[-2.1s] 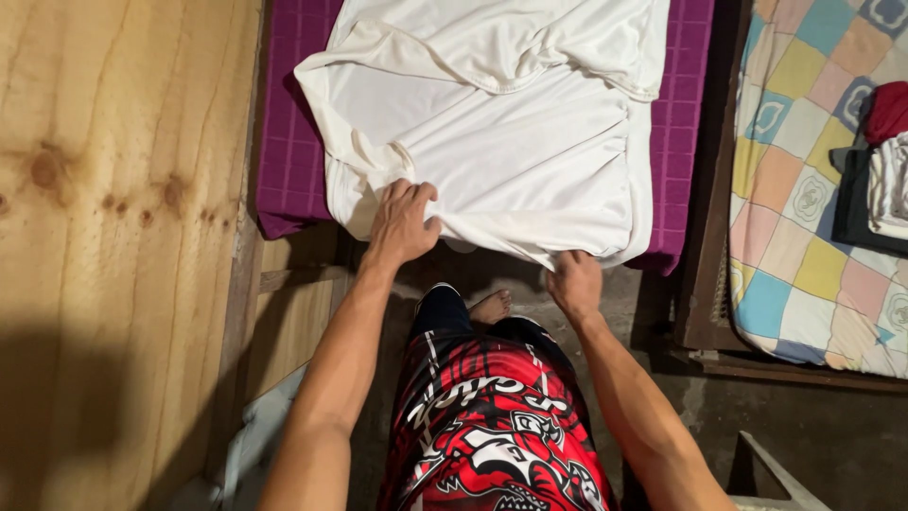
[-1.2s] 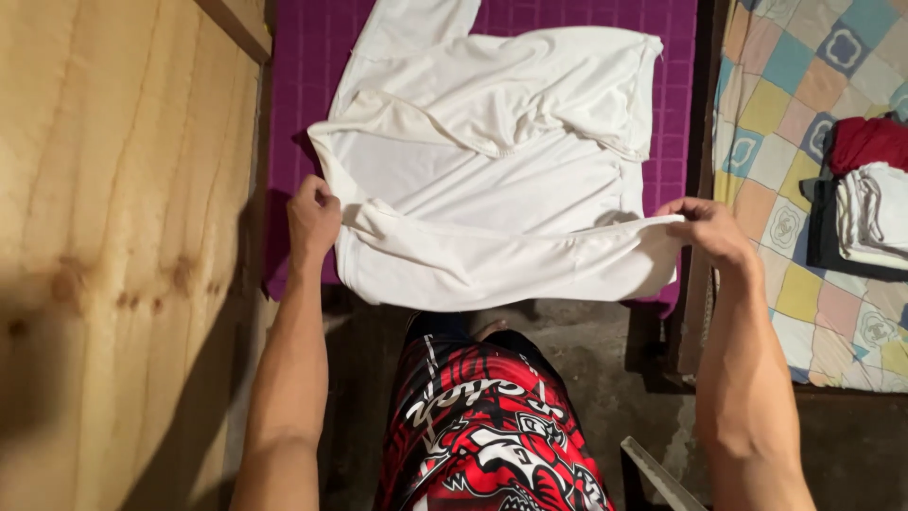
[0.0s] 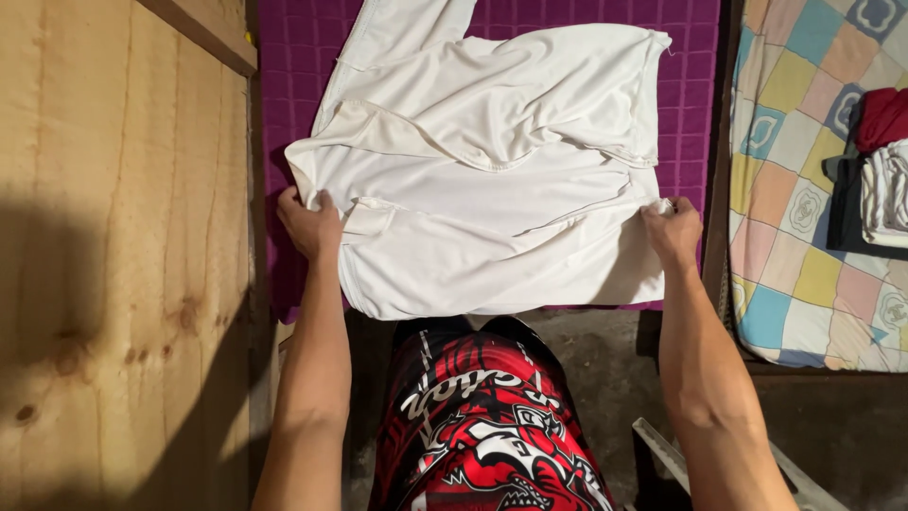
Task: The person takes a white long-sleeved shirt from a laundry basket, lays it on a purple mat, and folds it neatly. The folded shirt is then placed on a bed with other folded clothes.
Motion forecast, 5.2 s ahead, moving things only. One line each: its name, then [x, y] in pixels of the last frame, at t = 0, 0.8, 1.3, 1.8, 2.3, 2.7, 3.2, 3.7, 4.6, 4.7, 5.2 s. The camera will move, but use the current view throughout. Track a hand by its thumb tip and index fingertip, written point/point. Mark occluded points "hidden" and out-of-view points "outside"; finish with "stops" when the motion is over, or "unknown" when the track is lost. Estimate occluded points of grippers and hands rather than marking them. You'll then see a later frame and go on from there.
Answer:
white long-sleeved shirt: [490, 177] [485, 171] [496, 164] [499, 175] [489, 170] [484, 179] [465, 188] [458, 183] [470, 164] stops
left hand: [321, 196]/[300, 194] [322, 201]/[315, 197] [362, 248]/[325, 234] [326, 264]/[320, 264] [338, 273]/[330, 275] [335, 275]/[319, 274] [310, 178]/[288, 155] [341, 122]/[354, 102] [334, 160]/[306, 120] [326, 153]/[318, 138] [310, 182]/[307, 175]
right hand: [647, 208]/[665, 203] [681, 169]/[690, 145] [677, 249]/[687, 243] [693, 266]/[692, 265] [668, 265]/[677, 267] [667, 269]/[677, 272] [606, 183]/[616, 173] [603, 166]/[601, 154] [642, 145]/[637, 142] [644, 140]/[639, 140] [630, 175]/[627, 166]

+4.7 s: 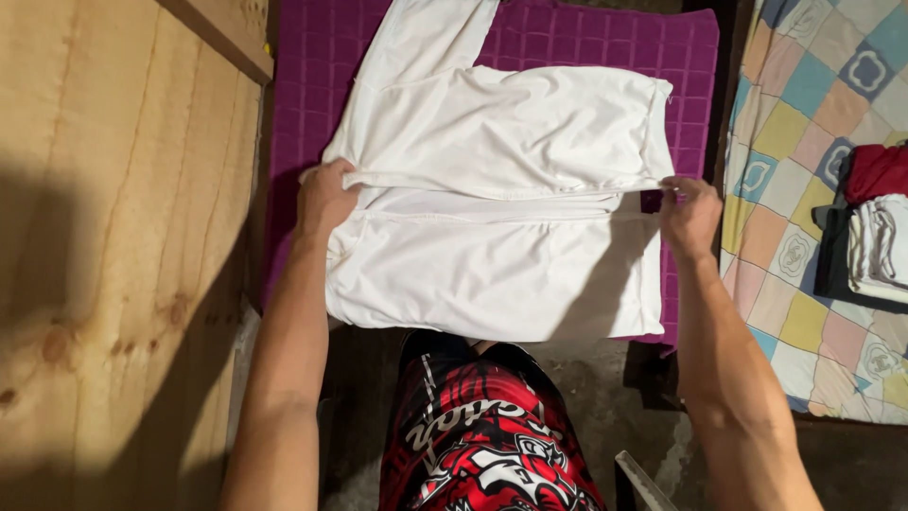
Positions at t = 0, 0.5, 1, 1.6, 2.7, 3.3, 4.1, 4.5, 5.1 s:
white long-sleeved shirt: [499, 200] [503, 196] [507, 209] [503, 234] [487, 274] [489, 272] [483, 263] [481, 268] [525, 293]
left hand: [362, 187]/[355, 172] [343, 214]/[341, 207] [344, 194]/[332, 187] [343, 165]/[323, 161] [344, 151]/[336, 156] [330, 147]/[330, 149] [366, 256]/[367, 235] [340, 262]/[341, 253] [389, 315]/[382, 292]
right hand: [670, 186]/[664, 185] [655, 218]/[651, 209] [666, 203]/[679, 203] [687, 208]/[686, 220] [662, 189]/[651, 185] [678, 179]/[669, 178] [601, 280]/[592, 262] [611, 270]/[607, 262] [638, 313]/[638, 293]

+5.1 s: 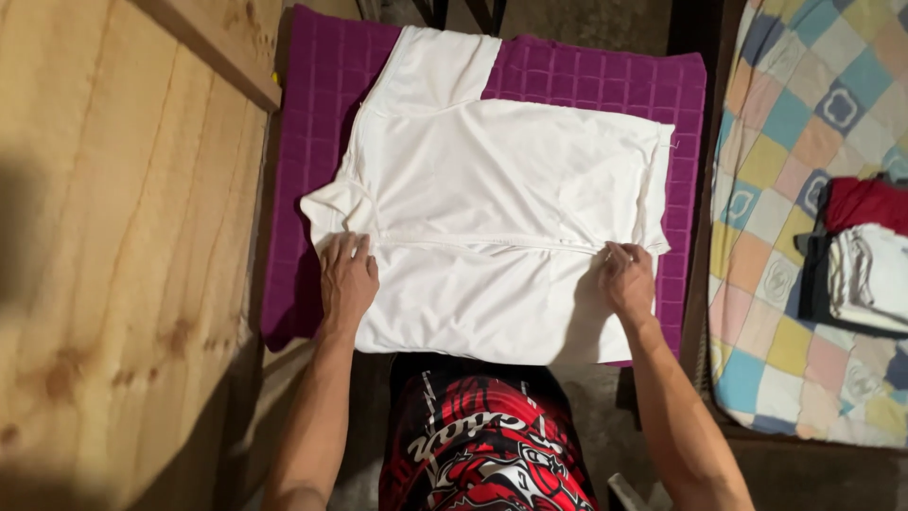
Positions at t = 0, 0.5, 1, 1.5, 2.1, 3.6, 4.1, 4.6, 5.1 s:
white long-sleeved shirt: [501, 237] [517, 248] [517, 248] [488, 250] [446, 240] [445, 256] [455, 259] [455, 251] [433, 247]
left hand: [373, 260]/[366, 239] [412, 334]/[392, 318] [391, 384]/[371, 371] [379, 352]/[374, 340] [378, 391]/[387, 376] [356, 427]/[373, 411] [342, 239]/[360, 219] [351, 304]/[345, 300] [341, 302]/[339, 296]
right hand: [611, 261]/[611, 242] [599, 303]/[596, 283] [522, 397]/[524, 386] [448, 365]/[459, 349] [411, 350]/[399, 351] [441, 335]/[423, 319] [428, 320]/[412, 314] [415, 296]/[429, 287] [414, 299]/[411, 297]

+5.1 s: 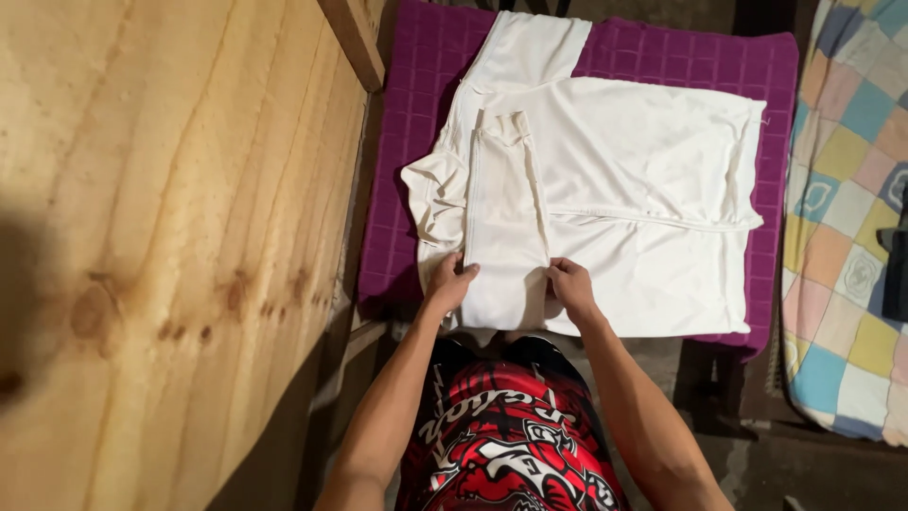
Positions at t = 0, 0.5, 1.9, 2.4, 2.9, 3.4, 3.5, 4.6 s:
white long-sleeved shirt: [585, 210] [586, 208] [632, 164] [622, 176] [608, 192] [594, 193] [594, 193] [651, 186]
left hand: [477, 264]/[470, 260] [466, 245]/[464, 248] [534, 87]/[533, 89] [528, 143]/[528, 156] [497, 198]/[507, 200] [494, 261]/[495, 208] [496, 270]/[497, 218] [579, 293]/[566, 255]
right hand: [549, 265]/[543, 264] [557, 241]/[566, 236] [587, 89]/[580, 88] [574, 142]/[568, 132] [569, 240]/[552, 228] [537, 258]/[555, 236] [535, 270]/[552, 247] [633, 283]/[634, 254]

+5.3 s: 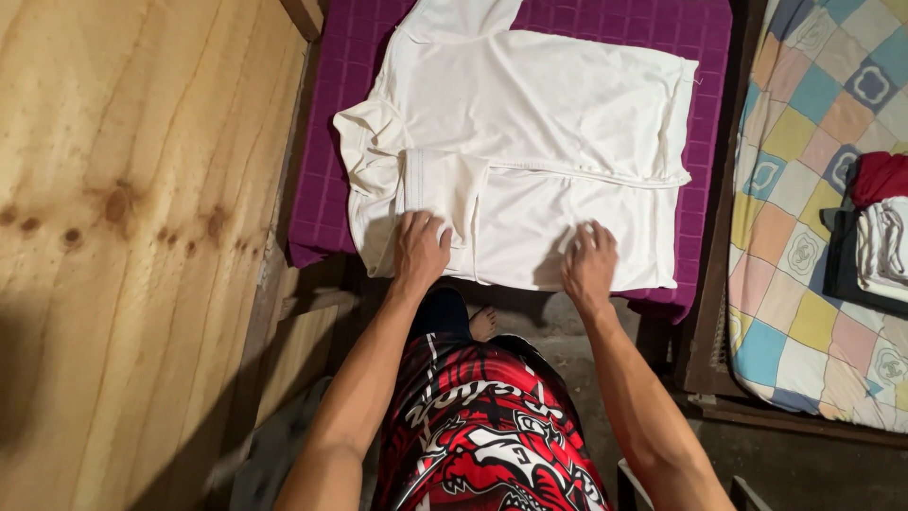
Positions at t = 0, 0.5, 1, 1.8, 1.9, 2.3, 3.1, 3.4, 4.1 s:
white long-sleeved shirt: [521, 163] [515, 187] [516, 199] [517, 202] [518, 203] [515, 205] [513, 199] [514, 193] [535, 169]
left hand: [451, 233]/[439, 223] [497, 198]/[495, 205] [482, 213]/[484, 214] [477, 206]/[478, 208] [476, 203]/[478, 204] [474, 206]/[473, 215] [475, 203]/[470, 205] [472, 196]/[470, 198] [445, 91]/[441, 92]
right hand: [571, 243]/[579, 223] [532, 205]/[527, 199] [534, 219]/[535, 210] [540, 210]/[539, 205] [539, 213]/[541, 203] [534, 211]/[536, 207] [617, 211]/[612, 203] [642, 208]/[647, 203] [606, 109]/[611, 92]

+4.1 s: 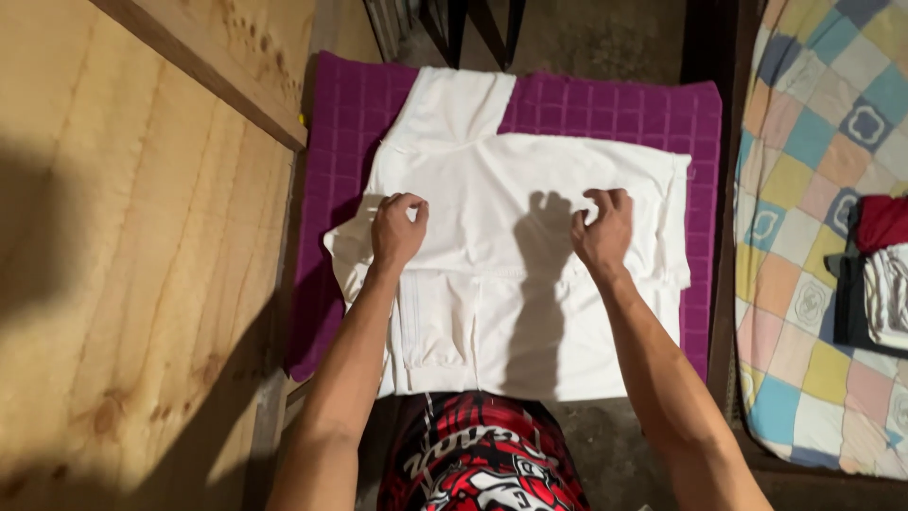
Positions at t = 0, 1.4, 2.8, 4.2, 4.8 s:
white long-sleeved shirt: [521, 270] [495, 232] [494, 210] [493, 245] [502, 242]
left hand: [425, 206]/[421, 206] [419, 65]/[417, 77] [446, 171]/[439, 144] [411, 131]/[410, 133] [414, 178]/[396, 180]
right hand: [585, 211]/[588, 195] [473, 76]/[463, 66] [465, 180]/[465, 145] [485, 198]/[460, 197] [456, 258]/[457, 259]

